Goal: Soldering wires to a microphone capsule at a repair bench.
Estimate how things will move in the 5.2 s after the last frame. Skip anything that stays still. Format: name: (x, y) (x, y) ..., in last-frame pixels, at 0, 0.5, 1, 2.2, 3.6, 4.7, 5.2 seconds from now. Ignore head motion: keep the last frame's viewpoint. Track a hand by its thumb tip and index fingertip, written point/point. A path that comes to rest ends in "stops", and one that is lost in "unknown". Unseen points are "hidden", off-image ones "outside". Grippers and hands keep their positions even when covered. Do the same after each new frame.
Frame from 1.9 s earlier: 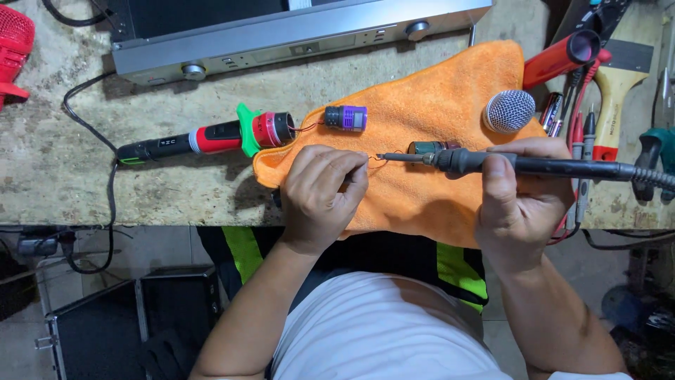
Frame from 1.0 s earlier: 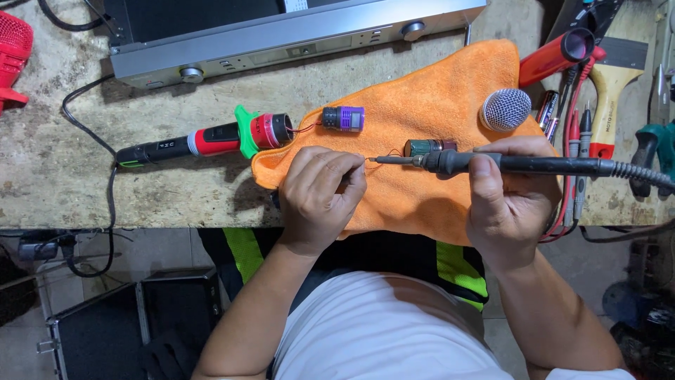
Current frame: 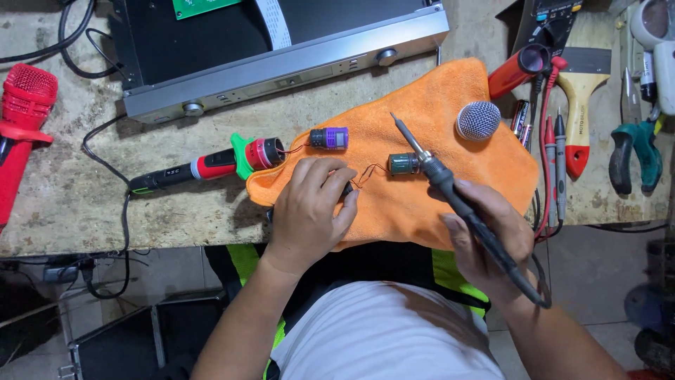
soldering iron: (462, 207) (473, 240) (461, 226) (590, 244) hidden hidden hidden
silver mesh microphone grille: (478, 120) (478, 120) (478, 120) (478, 120) (478, 120) (478, 120) (473, 101)
dark gray microphone handle: (344, 191) (346, 197) (346, 202) (342, 210) (386, 231) (590, 179) (539, 172)
left hand: (352, 191)/(354, 173) (353, 198)/(351, 190) (358, 201)/(353, 199) (356, 210)/(359, 203) (412, 237)/(404, 203) (459, 168)/(462, 126) (477, 93)/(458, 72)
right hand: (453, 215)/(458, 183) (470, 243)/(463, 220) (455, 222)/(447, 209) (600, 249)/(589, 236) (541, 241)/(549, 212) (580, 189)/(580, 177) (520, 183)/(549, 150)

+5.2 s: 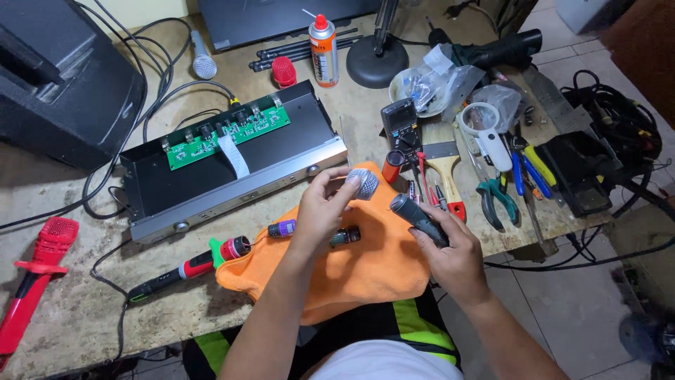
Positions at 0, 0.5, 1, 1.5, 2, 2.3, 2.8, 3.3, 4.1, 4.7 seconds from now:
silver mesh microphone grille: (363, 184) (361, 210) (360, 212) (357, 218) (334, 207) (324, 210) (326, 213) (325, 228) (338, 227) (344, 242)
dark gray microphone handle: (420, 220) (420, 222) (404, 226) (400, 230) (374, 214) (368, 219) (368, 222) (375, 243) (383, 250) (377, 262)
left hand: (358, 179)/(350, 169) (345, 206)/(351, 187) (355, 211)/(350, 192) (355, 206)/(349, 206) (335, 213)/(330, 183) (327, 208)/(326, 192) (328, 220)/(325, 194) (324, 250)/(331, 212) (338, 249)/(348, 213) (341, 261)/(357, 230)
right hand: (411, 230)/(420, 204) (412, 232)/(426, 209) (404, 235)/(405, 218) (406, 237)/(396, 222) (382, 224)/(374, 206) (379, 226)/(367, 214) (372, 233)/(365, 214) (377, 248)/(373, 235) (384, 242)/(377, 253) (380, 264)/(368, 268)

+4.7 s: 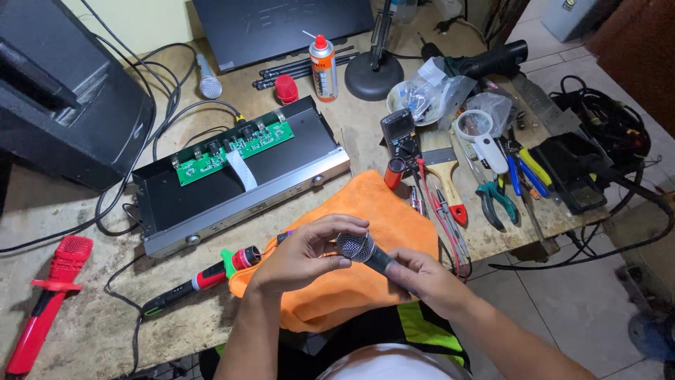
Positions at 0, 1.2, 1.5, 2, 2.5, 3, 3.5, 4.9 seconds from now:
green microphone capsule with wires: (353, 242) (353, 242) (353, 242) (353, 242) (353, 242) (353, 242) (353, 241) (299, 254)
silver mesh microphone grille: (354, 245) outside outside (252, 364) (132, 109) (188, 95) (193, 105) hidden
dark gray microphone handle: (386, 265) (313, 371) (328, 375) (318, 359) (148, 92) hidden hidden hidden
left hand: (353, 263)/(367, 233) outside/(260, 375) outside outside/(255, 352) (155, 121)/(127, 92) (205, 101)/(183, 89) (204, 107)/(173, 91) (292, 267)/(277, 247)
right hand: (389, 267)/(377, 272) outside/(306, 369) (319, 357)/outside (320, 364)/(313, 369) (368, 292)/(353, 279) (376, 271)/(371, 254) (358, 249)/(353, 226) (316, 262)/(313, 230)

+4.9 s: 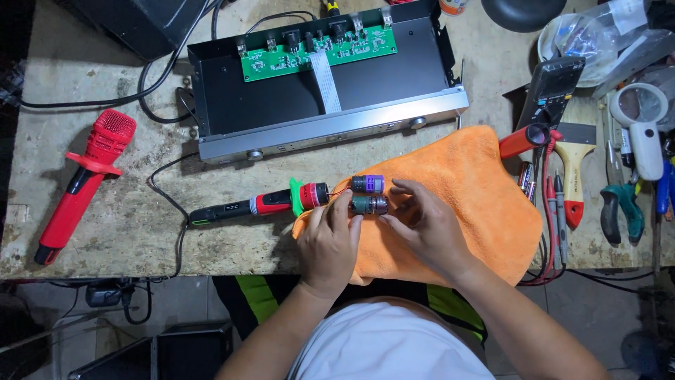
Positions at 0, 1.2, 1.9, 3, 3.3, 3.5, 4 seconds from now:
green microphone capsule with wires: (369, 205) (368, 202) (374, 210) (381, 231) (378, 233) (374, 234) (373, 241)
left hand: (356, 217)/(348, 192) (362, 214)/(342, 177) (369, 223)/(346, 188) (385, 243)/(371, 221) (389, 243)/(377, 221) (385, 241)/(374, 222) (379, 245)/(376, 229)
right hand: (385, 219)/(393, 182) (386, 215)/(392, 180) (388, 220)/(390, 193) (381, 242)/(375, 221) (385, 245)/(381, 220) (404, 230)/(390, 210) (398, 230)/(393, 223)

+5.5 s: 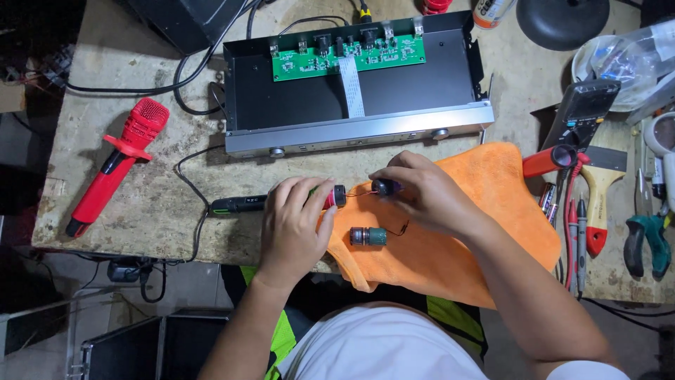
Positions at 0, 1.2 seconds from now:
purple microphone capsule: (386, 187) (364, 195)
left hand: (331, 208)/(334, 183) (364, 203)/(360, 202)
right hand: (380, 202)/(376, 179) (361, 212)/(354, 191)

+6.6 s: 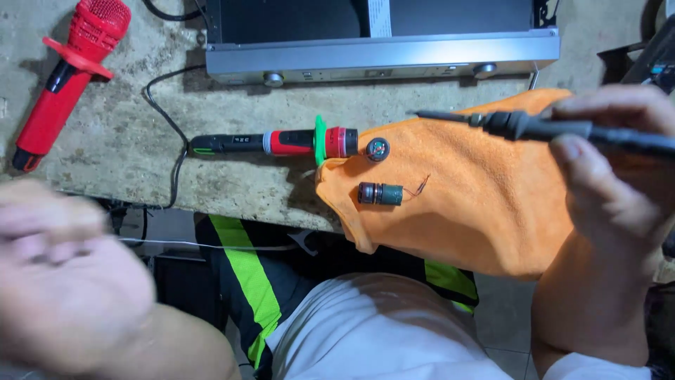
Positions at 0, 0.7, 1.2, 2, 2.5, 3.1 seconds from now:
soldering iron: (559, 130) (509, 226) (446, 246) (486, 256) (454, 176) (417, 130)
thin solder wire: (206, 245) hidden hidden (407, 246) hidden hidden
left hand: (3, 226)/(39, 246) (346, 219)/(341, 222) (378, 251)/(378, 215) (381, 249)/(379, 237) (358, 200)/(357, 193) (286, 151)/(276, 149)
right hand: (563, 139)/(573, 106) (490, 269)/(479, 245) (430, 272)/(418, 258) (470, 274)/(451, 260) (409, 207)/(427, 190) (377, 158)/(395, 135)

